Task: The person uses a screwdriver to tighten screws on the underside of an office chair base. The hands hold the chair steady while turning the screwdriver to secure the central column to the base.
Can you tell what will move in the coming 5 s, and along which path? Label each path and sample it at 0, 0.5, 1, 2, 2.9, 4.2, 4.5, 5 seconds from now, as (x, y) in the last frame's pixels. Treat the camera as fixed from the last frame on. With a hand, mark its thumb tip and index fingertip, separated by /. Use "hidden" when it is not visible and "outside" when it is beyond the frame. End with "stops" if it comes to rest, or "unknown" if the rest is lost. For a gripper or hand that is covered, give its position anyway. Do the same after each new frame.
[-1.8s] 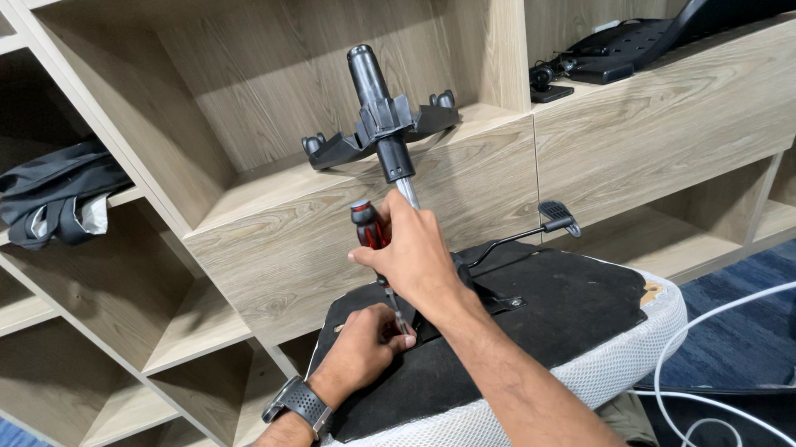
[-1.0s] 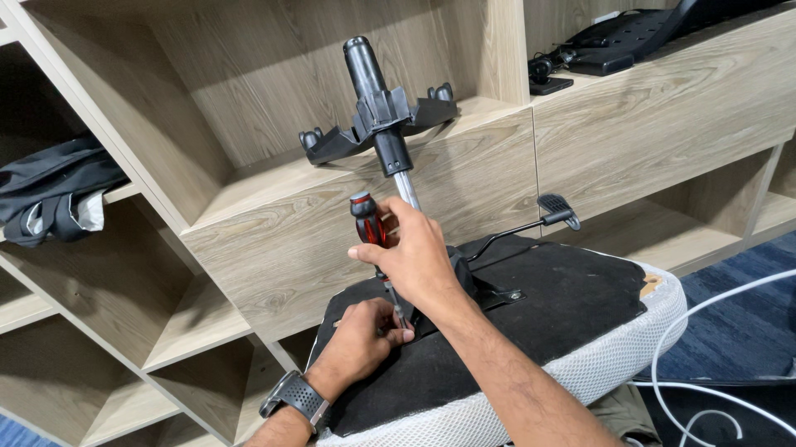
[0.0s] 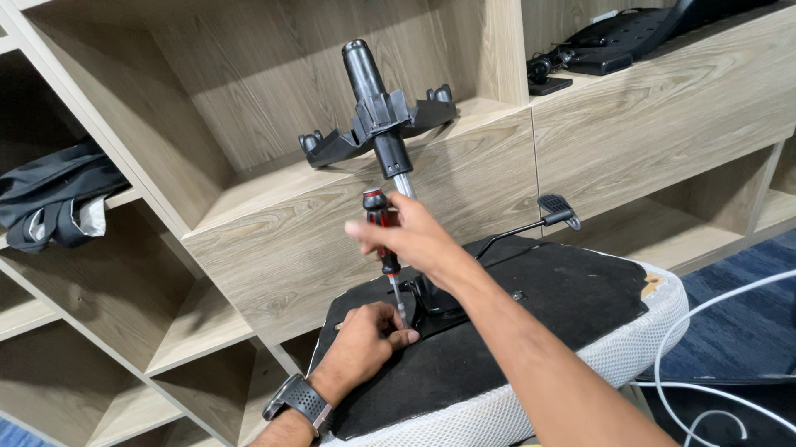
red and black screwdriver: (383, 238) (391, 249) (404, 242) (379, 249) (373, 262) (375, 256) (387, 245) (376, 238)
right hand: (349, 231)/(368, 224) (363, 201)/(380, 224) (381, 199)/(386, 228) (339, 224)/(356, 232) (332, 254)/(352, 258) (336, 243)/(352, 252) (356, 217)/(364, 242) (340, 233)/(359, 236)

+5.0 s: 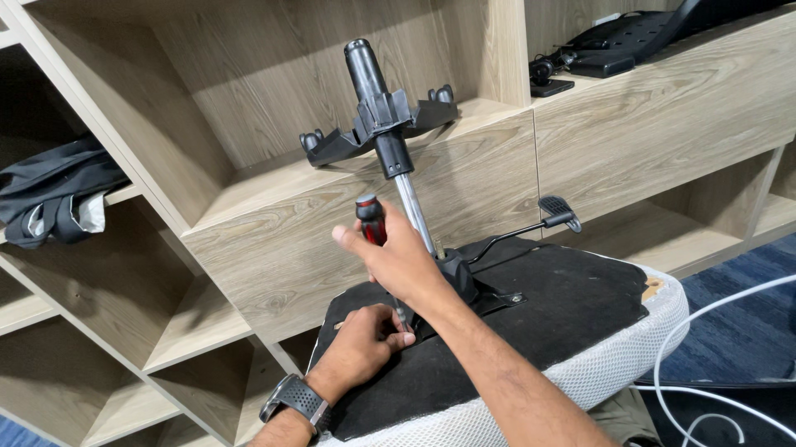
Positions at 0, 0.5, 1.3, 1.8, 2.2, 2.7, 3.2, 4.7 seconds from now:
red and black screwdriver: (377, 238) (380, 249) (388, 244) (376, 251) (381, 253) (380, 254) (372, 250) (365, 258)
right hand: (340, 233)/(360, 236) (340, 231)/(371, 239) (357, 218)/(367, 238) (336, 245)/(363, 249) (342, 238)/(360, 247) (340, 234)/(361, 243) (329, 233)/(348, 245) (324, 247)/(342, 254)

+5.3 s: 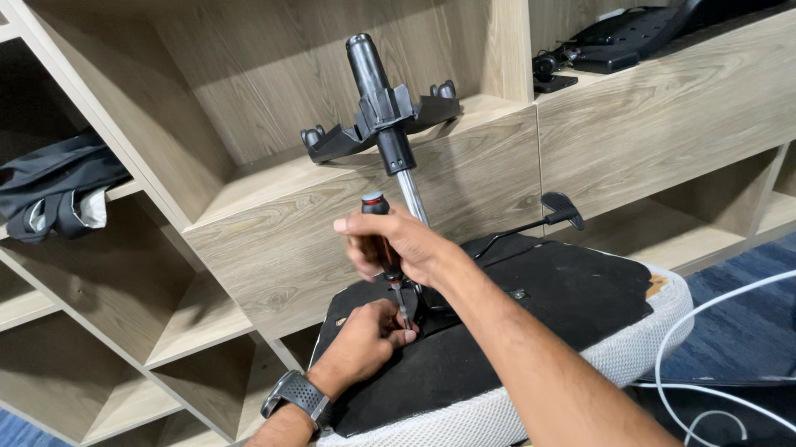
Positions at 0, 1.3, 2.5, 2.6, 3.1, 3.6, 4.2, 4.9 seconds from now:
red and black screwdriver: (386, 248) (381, 245) (376, 246) (389, 240) (402, 239) (405, 240) (389, 242) (378, 249)
right hand: (345, 228)/(366, 240) (342, 222)/(361, 236) (328, 220)/(354, 232) (350, 201)/(367, 224) (371, 198)/(385, 223) (375, 199)/(388, 223) (351, 212)/(371, 229) (332, 226)/(354, 234)

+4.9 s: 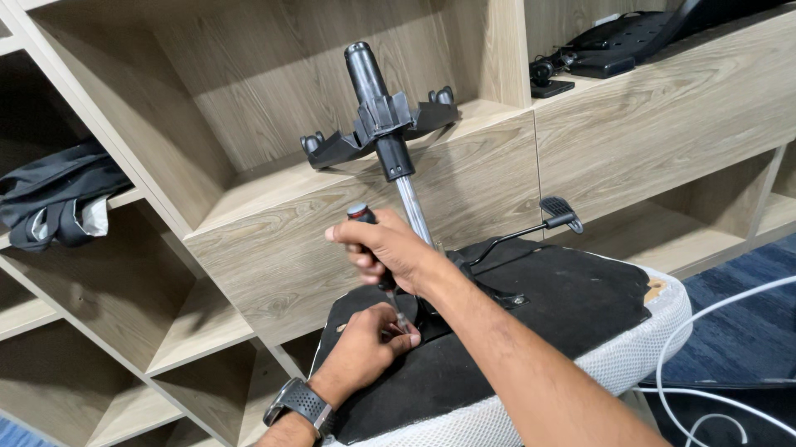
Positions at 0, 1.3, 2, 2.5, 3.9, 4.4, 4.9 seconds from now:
red and black screwdriver: (377, 256) (383, 251) (386, 253) (378, 249) (357, 253) (362, 264) (365, 261)
left hand: (416, 339)/(402, 335) (416, 328)/(407, 315) (418, 332)/(397, 317) (411, 323)/(403, 320) (345, 208)/(357, 202) (330, 194)/(349, 216) (367, 198)/(360, 217)
right hand: (332, 234)/(354, 242) (344, 218)/(359, 242) (350, 201)/(359, 221) (338, 221)/(352, 232) (358, 271)/(361, 266) (391, 316)/(386, 316) (388, 317)/(390, 313)

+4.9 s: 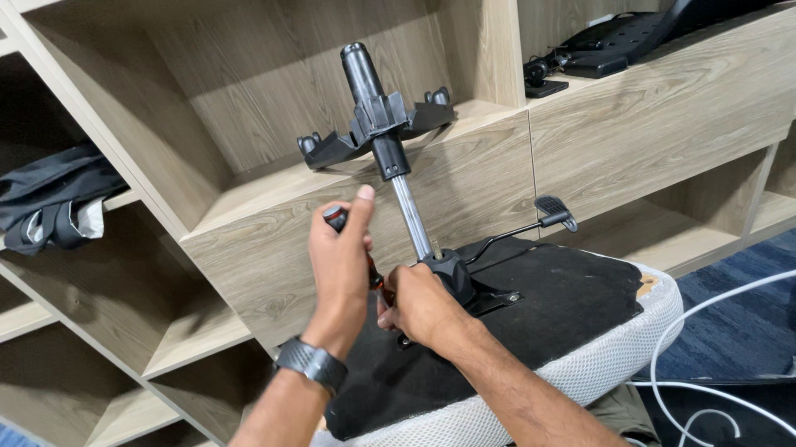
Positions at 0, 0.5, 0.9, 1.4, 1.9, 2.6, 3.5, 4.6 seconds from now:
red and black screwdriver: (363, 261) (359, 260) (362, 263) (382, 255) stops
left hand: (364, 199)/(358, 217) (328, 193)/(346, 209) (338, 194)/(351, 220) (308, 200)/(367, 203) (405, 340)/(392, 337) (413, 337)/(394, 336) stops
right hand: (386, 317)/(388, 313) (380, 323)/(389, 317) (375, 329)/(388, 314) (341, 222)/(347, 230) (331, 222)/(345, 235) (337, 222)/(346, 233) (336, 224)/(350, 246) (337, 219)/(346, 233)

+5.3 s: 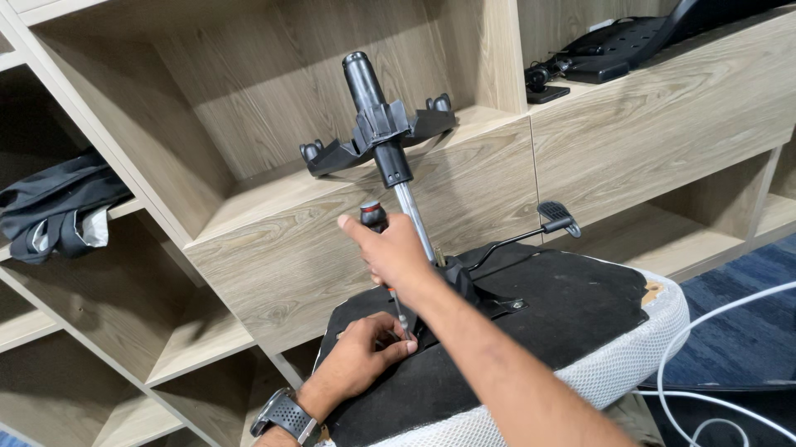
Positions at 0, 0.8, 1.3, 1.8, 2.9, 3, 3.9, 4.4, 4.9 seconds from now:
right hand: (340, 221)/(364, 244) (333, 230)/(350, 242) (337, 226)/(350, 238) (329, 228)/(345, 241) (351, 254)/(382, 231) (349, 250)/(380, 227) (368, 248)/(375, 226) (368, 258)/(373, 240) (371, 254)/(377, 229)

